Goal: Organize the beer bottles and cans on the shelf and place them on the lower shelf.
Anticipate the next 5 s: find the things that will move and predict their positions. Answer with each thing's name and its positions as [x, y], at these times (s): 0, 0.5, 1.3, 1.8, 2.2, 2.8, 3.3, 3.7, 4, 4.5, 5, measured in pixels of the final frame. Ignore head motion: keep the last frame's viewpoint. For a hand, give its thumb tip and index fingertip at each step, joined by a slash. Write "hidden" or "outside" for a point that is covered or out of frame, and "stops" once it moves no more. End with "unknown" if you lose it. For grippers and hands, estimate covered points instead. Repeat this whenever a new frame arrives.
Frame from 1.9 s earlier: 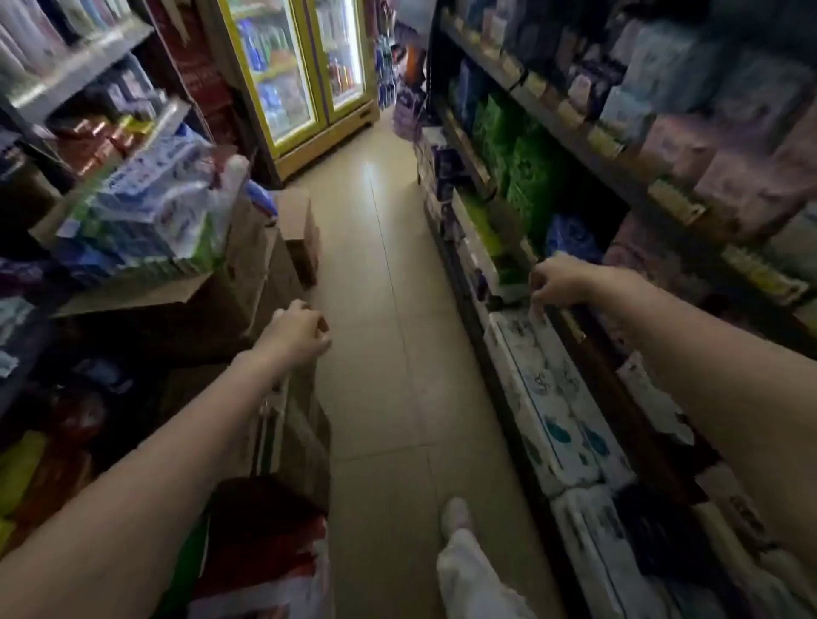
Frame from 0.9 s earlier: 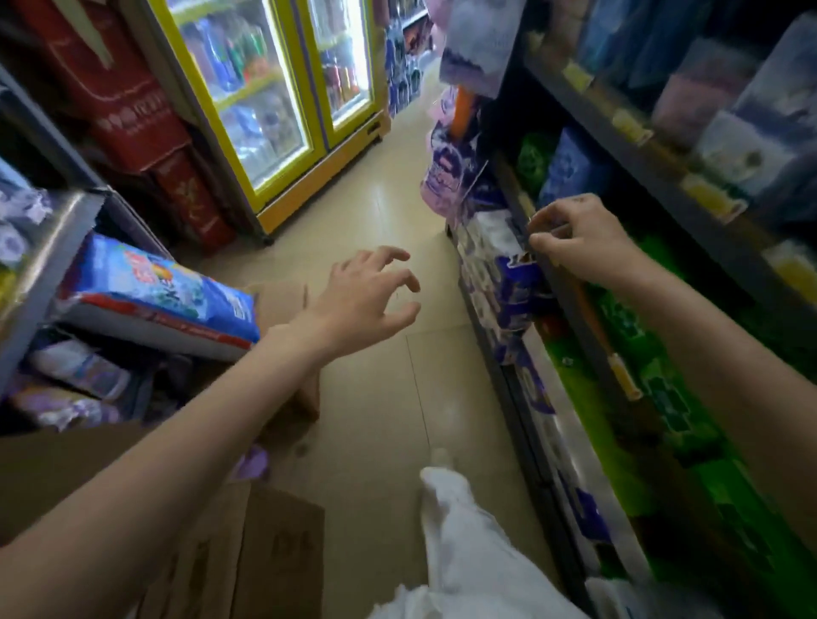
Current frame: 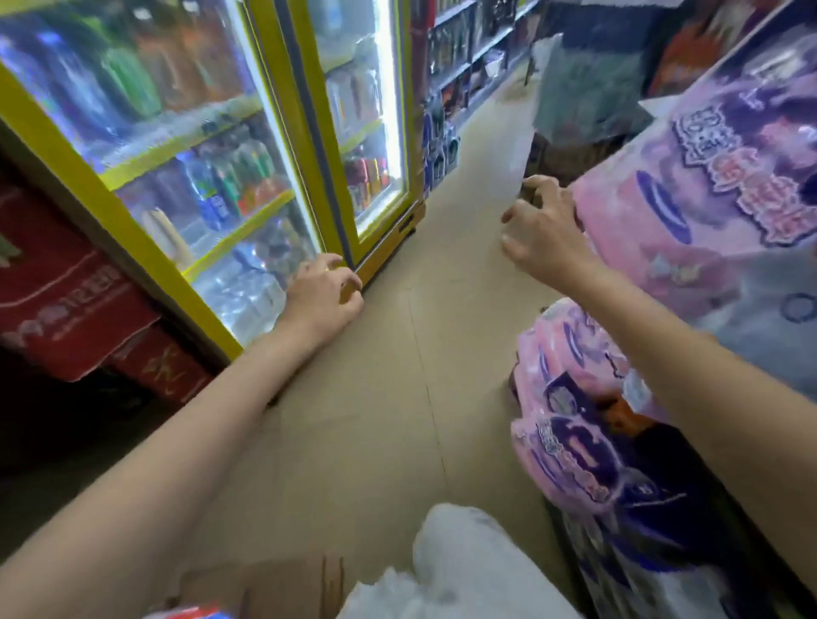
tall brown beer bottle with yellow label: hidden hidden hidden outside outside outside outside outside outside outside [722, 138]
left hand: [351, 292]/[354, 288] [401, 130]/[404, 124] [630, 35]/[642, 38] outside outside outside outside outside outside outside [726, 200]/[753, 210]
right hand: [506, 235]/[510, 219] [485, 93]/[488, 96] [744, 14]/[761, 12] outside outside outside outside outside outside outside [712, 153]/[728, 145]

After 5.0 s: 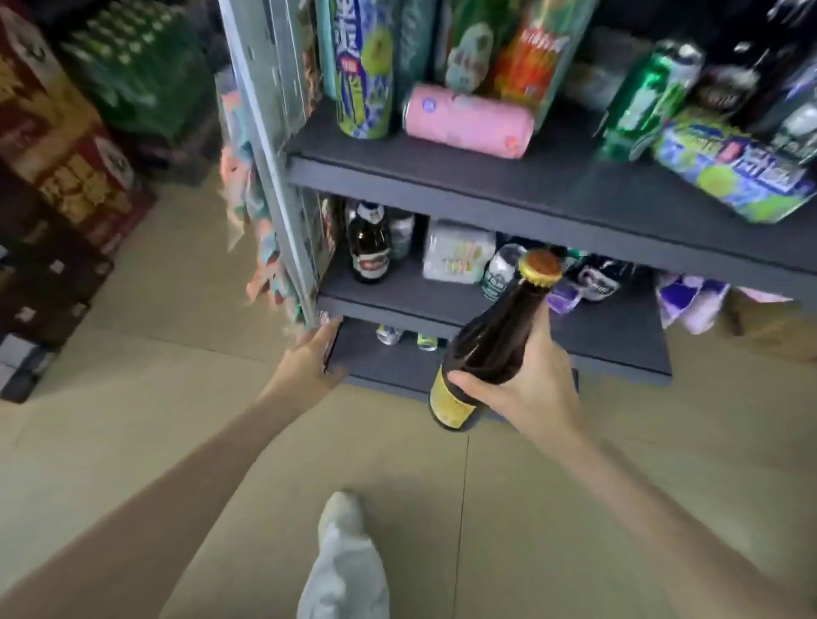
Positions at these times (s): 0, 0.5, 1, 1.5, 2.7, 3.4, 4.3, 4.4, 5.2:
tall brown beer bottle with yellow label: [488, 347] [376, 362] [368, 337] [357, 312] [362, 302] [362, 302] hidden hidden hidden
blue and yellow lemon Strong can: hidden [408, 311] [408, 311] [408, 311] [405, 363] [399, 377] outside hidden hidden
light green RIO can: [428, 342] [428, 342] [428, 342] [428, 342] [428, 342] [475, 357] outside outside hidden
left hand: [345, 362]/[334, 315] [335, 378]/[332, 352] [364, 372]/[347, 343] [370, 342]/[350, 326] [415, 360]/[391, 341] [407, 385]/[395, 362] unknown
right hand: [447, 378]/[498, 312] [362, 374]/[380, 342] [353, 342]/[377, 308] [388, 355]/[393, 324] [411, 388]/[419, 365] [454, 375]/[467, 360] unknown

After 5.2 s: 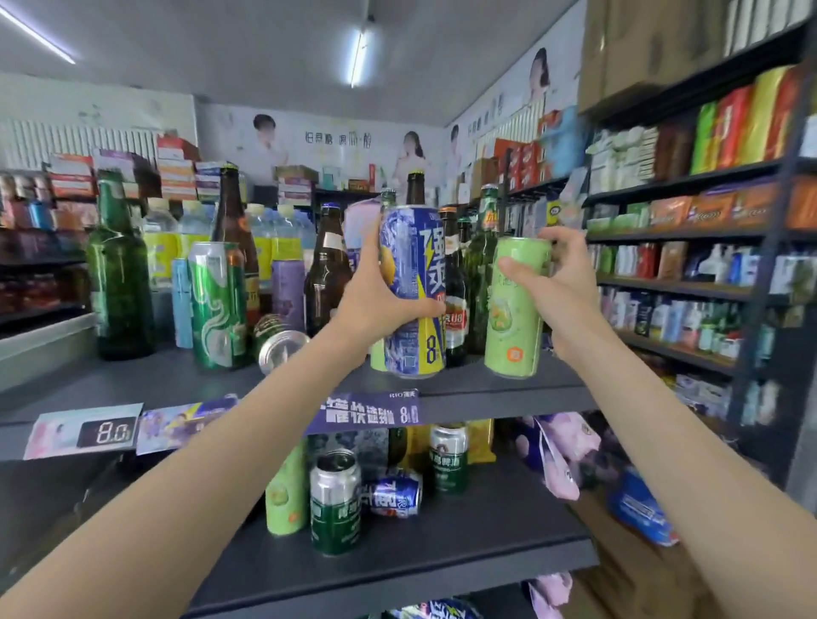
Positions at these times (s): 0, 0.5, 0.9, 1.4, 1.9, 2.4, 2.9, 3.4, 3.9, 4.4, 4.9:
blue and yellow lemon Strong can: [414, 291] [447, 314] [449, 312] [436, 311] stops
light green RIO can: [517, 306] [529, 323] [507, 320] [495, 319] [497, 268] [198, 300] [161, 324] [151, 324] [124, 318] stops
tall green and silver beer can: [220, 304] [220, 304] [220, 304] [220, 304] [220, 304] [220, 304] [220, 304] [220, 304] [216, 305] [172, 287] [76, 302]
left hand: [446, 309]/[384, 216] [483, 316]/[423, 244] [475, 318]/[416, 250] [450, 317]/[406, 261] [382, 323]/[365, 274] [77, 366]/[64, 319] [104, 349]/[89, 299] [150, 364]/[118, 284] [133, 349]/[83, 282] [177, 311]/[152, 258] [90, 313]/[71, 283]
right hand: [500, 256]/[536, 229] [510, 281]/[531, 256] [488, 297]/[509, 258] [477, 319]/[498, 261] [477, 268]/[514, 197] [143, 297]/[199, 226] [137, 309]/[165, 248] [213, 302]/[217, 248] [181, 290]/[210, 240] [119, 263]/[172, 196] [242, 373]/[262, 319]

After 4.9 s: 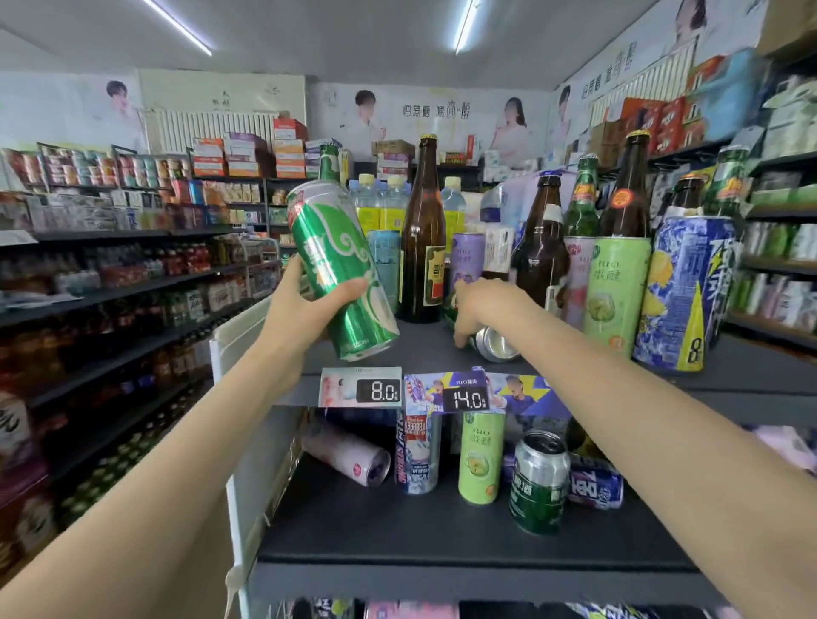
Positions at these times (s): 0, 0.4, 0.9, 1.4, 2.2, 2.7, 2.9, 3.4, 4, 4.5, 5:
tall green and silver beer can: [342, 271] [360, 280] [465, 569] outside [504, 613] stops
green beer can with red top: [485, 332] [493, 282] outside outside outside stops
blue and green Strong can: [613, 611] [613, 611] [613, 611] [613, 611] [613, 613] outside outside [748, 609] [618, 269] [458, 275] [446, 275]
dark beer bottle with blue cap: [541, 253] [541, 253] [541, 253] [541, 253] [541, 253] [541, 253] [541, 253] [541, 253] [541, 253] [541, 253] [532, 273]
left hand: [367, 281]/[335, 253] [393, 316]/[360, 260] outside/[470, 546] outside outside outside outside outside/[677, 587] [652, 373]/[595, 315] [488, 331]/[457, 320] [473, 329]/[427, 308]
right hand: [455, 348]/[462, 294] [467, 273]/[485, 249] outside/[664, 562] outside outside/[636, 595] outside outside [745, 594]/[765, 494] [604, 268]/[640, 207] [514, 259]/[575, 200] [502, 276]/[555, 223]

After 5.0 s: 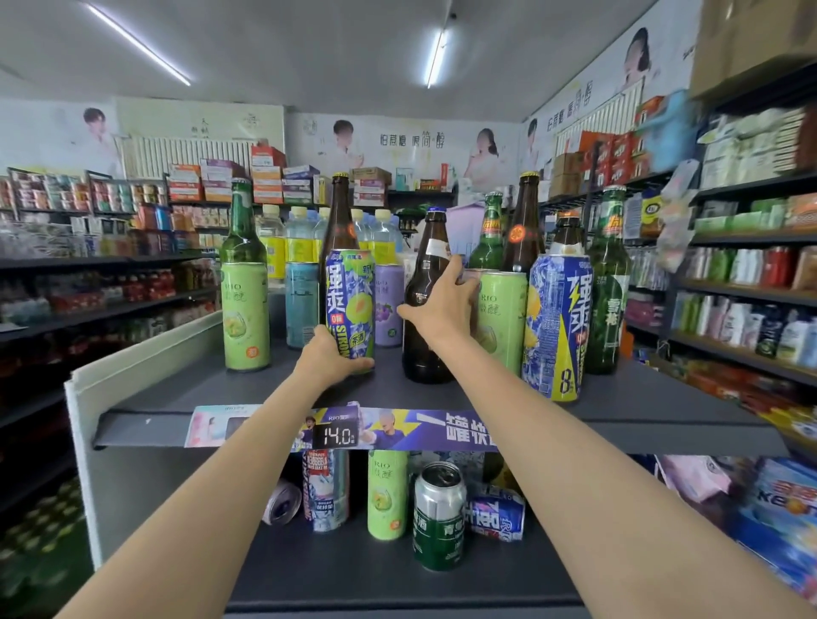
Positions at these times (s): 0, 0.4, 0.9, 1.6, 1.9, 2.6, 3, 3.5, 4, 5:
dark beer bottle with blue cap: [429, 304] [412, 246] outside outside outside outside outside outside outside outside
left hand: [373, 359]/[332, 338] [284, 344]/[274, 310] outside outside outside outside outside outside outside outside
right hand: [400, 308]/[451, 256] [364, 281]/[427, 207] outside outside outside outside outside outside outside outside

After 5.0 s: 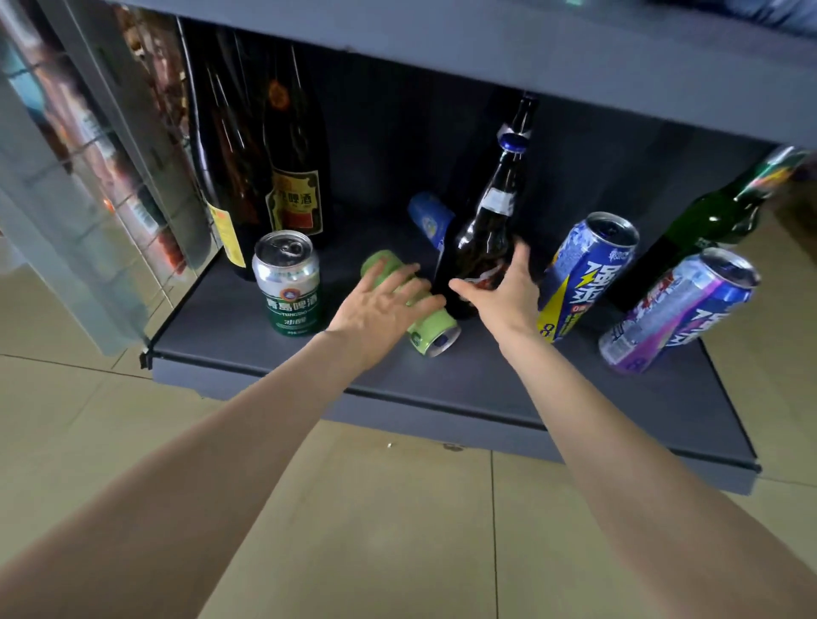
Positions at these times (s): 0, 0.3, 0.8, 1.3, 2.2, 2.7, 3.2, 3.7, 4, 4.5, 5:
dark beer bottle with blue cap: [483, 240] [428, 212] [413, 204] [413, 204] hidden hidden hidden hidden hidden hidden hidden
light green RIO can: [410, 303] [375, 302] [373, 293] [403, 317] hidden hidden hidden hidden hidden hidden hidden
blue RIO can: [431, 219] [442, 227] [461, 241] [486, 335] hidden hidden hidden hidden hidden hidden hidden
left hand: [402, 313]/[450, 282] [346, 343]/[383, 294] [364, 334]/[396, 285] [394, 331]/[434, 304] unknown
right hand: [453, 281]/[502, 241] [408, 252]/[458, 211] [444, 263]/[469, 230] [480, 379]/[503, 327] unknown

